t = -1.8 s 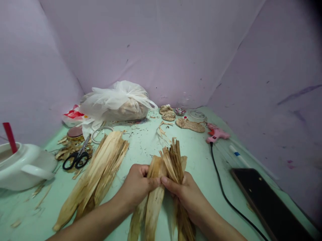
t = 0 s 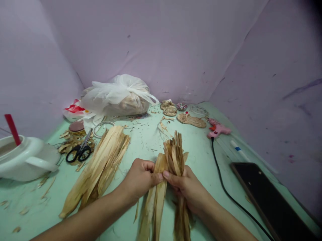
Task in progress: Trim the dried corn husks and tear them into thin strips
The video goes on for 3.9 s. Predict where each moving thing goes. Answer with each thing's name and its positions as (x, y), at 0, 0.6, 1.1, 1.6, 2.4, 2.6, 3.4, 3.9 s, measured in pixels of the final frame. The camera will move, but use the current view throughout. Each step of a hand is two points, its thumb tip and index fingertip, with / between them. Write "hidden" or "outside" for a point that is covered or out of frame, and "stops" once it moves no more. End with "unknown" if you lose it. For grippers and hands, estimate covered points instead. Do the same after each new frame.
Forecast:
bundle of corn husk strips: (180, 186) (221, 180) (182, 188) (181, 188) (195, 183) (205, 182) (183, 183) (181, 189)
tan dried corn husk: (155, 195) (137, 188) (159, 194) (157, 193) (149, 178) (120, 172) hidden hidden
narrow speckled corn husk: hidden hidden hidden hidden hidden hidden (99, 172) (160, 190)
left hand: (169, 177)/(161, 181) (158, 161)/(151, 163) (171, 178)/(165, 180) (171, 173)/(162, 180) (153, 154)/(147, 158) (143, 143)/(138, 148) (125, 158)/(118, 155) (167, 179)/(160, 182)
right hand: (161, 172)/(169, 178) (210, 146)/(209, 151) (163, 167)/(173, 177) (163, 169)/(172, 181) (186, 155)/(185, 155) (193, 152)/(190, 154) (171, 160)/(176, 170) (162, 168)/(168, 171)

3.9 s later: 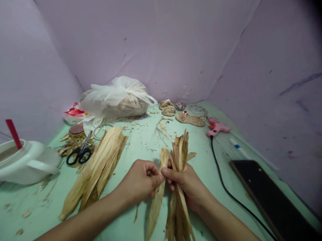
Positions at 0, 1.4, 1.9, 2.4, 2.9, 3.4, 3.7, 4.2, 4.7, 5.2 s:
bundle of corn husk strips: (179, 187) (179, 184) (177, 187) (184, 182) (177, 182) (180, 175) (180, 177) (182, 184) (181, 184) (178, 182)
narrow speckled corn husk: (158, 189) (161, 190) (159, 195) (155, 171) (146, 193) hidden hidden hidden hidden hidden
pale cream corn husk: hidden hidden hidden hidden hidden (95, 164) (98, 152) (165, 182) (158, 185) (157, 186)
left hand: (166, 178)/(159, 182) (164, 174)/(156, 177) (166, 174)/(159, 178) (151, 153)/(147, 156) (166, 172)/(159, 178) (116, 143)/(104, 149) (111, 140)/(104, 146) (167, 166)/(164, 177) (167, 169)/(167, 167) (169, 175)/(164, 174)
right hand: (160, 168)/(167, 170) (161, 169)/(163, 170) (162, 171)/(160, 175) (174, 156)/(175, 160) (164, 166)/(164, 171) (165, 160)/(172, 172) (166, 161)/(172, 170) (165, 165)/(173, 171) (162, 167)/(166, 168) (160, 174)/(164, 172)

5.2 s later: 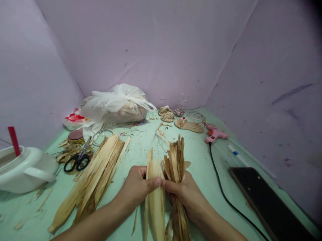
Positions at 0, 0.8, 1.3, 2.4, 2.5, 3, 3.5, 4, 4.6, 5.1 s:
bundle of corn husk strips: (177, 190) (194, 177) (192, 187) (176, 188) (177, 189) (184, 190) (187, 188) (179, 193) (179, 195) (177, 192)
pale cream corn husk: (156, 194) (126, 158) (136, 189) (154, 193) (154, 194) (131, 180) (92, 168) (153, 198) (154, 206) (160, 208)
left hand: (168, 183)/(163, 182) (140, 158)/(134, 162) (147, 175)/(146, 178) (168, 182)/(169, 193) (167, 183)/(168, 194) (146, 167)/(140, 169) (102, 148)/(102, 150) (169, 185)/(166, 186) (168, 190)/(168, 195) (140, 161)/(138, 168)
right hand: (159, 182)/(163, 180) (185, 161)/(185, 161) (180, 161)/(182, 159) (161, 185)/(162, 184) (162, 185)/(164, 184) (175, 174)/(176, 171) (177, 172)/(176, 169) (167, 167)/(165, 173) (161, 177)/(167, 179) (163, 169)/(164, 174)

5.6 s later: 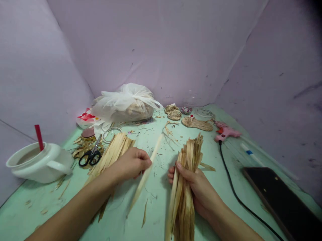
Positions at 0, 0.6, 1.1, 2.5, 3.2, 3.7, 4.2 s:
bundle of corn husk strips: (185, 189) (187, 188) (187, 189) (187, 192) (185, 193) (194, 192) (214, 185)
thin pale corn husk strip: (146, 173) (178, 185) hidden hidden hidden hidden hidden
golden dried corn husk: hidden (107, 170) (166, 198) (162, 198) (164, 201) (168, 199) (136, 192)
left hand: (152, 165)/(149, 171) (123, 153)/(119, 157) (177, 185)/(168, 188) (172, 172)/(166, 175) (176, 180)/(173, 183) (166, 172)/(160, 174) (159, 172)/(152, 172)
right hand: (175, 161)/(173, 168) (174, 164)/(178, 175) (171, 169)/(176, 174) (168, 173)/(173, 174) (167, 179)/(172, 178) (184, 173)/(185, 168) (201, 166)/(200, 158)

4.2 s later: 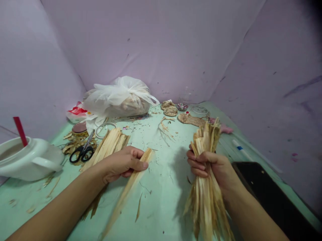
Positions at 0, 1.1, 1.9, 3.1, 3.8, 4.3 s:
bundle of corn husk strips: (206, 179) (183, 187) (238, 181) (183, 187) (180, 183) (180, 183)
golden dried corn husk: (129, 188) (163, 191) (122, 187) (156, 194) hidden hidden
left hand: (153, 168)/(146, 168) (169, 175)/(165, 178) (147, 169)/(140, 170) (165, 170)/(161, 176) (120, 141)/(111, 146) (120, 154)/(120, 153)
right hand: (195, 162)/(194, 153) (167, 175)/(166, 177) (229, 146)/(234, 150) (164, 167)/(171, 174) (163, 165)/(167, 174) (163, 166)/(168, 175)

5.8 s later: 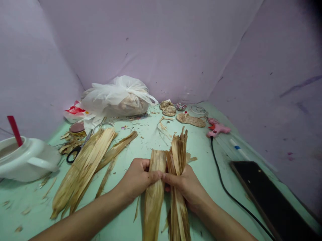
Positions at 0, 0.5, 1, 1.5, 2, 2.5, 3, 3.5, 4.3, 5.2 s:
bundle of corn husk strips: (178, 187) (178, 187) (181, 188) (208, 181) (183, 188) (182, 187) (181, 184) (202, 176) (182, 188) (186, 185)
wide dried corn husk: (155, 195) (155, 196) (161, 197) (124, 164) (155, 198) (159, 197) (163, 193) (120, 173) (157, 193) (148, 169)
left hand: (168, 175)/(165, 178) (169, 174)/(164, 177) (167, 174)/(165, 175) (144, 154)/(137, 160) (172, 177)/(166, 181) (166, 173)/(162, 179) (165, 174)/(165, 178) (144, 160)/(141, 165) (164, 171)/(157, 176) (150, 151)/(147, 153)
right hand: (159, 174)/(162, 173) (159, 175)/(160, 173) (166, 178)/(164, 169) (198, 156)/(198, 151) (162, 166)/(169, 170) (161, 170)/(166, 172) (166, 175)/(165, 172) (190, 146)/(193, 149) (162, 168)/(168, 169) (176, 156)/(177, 154)

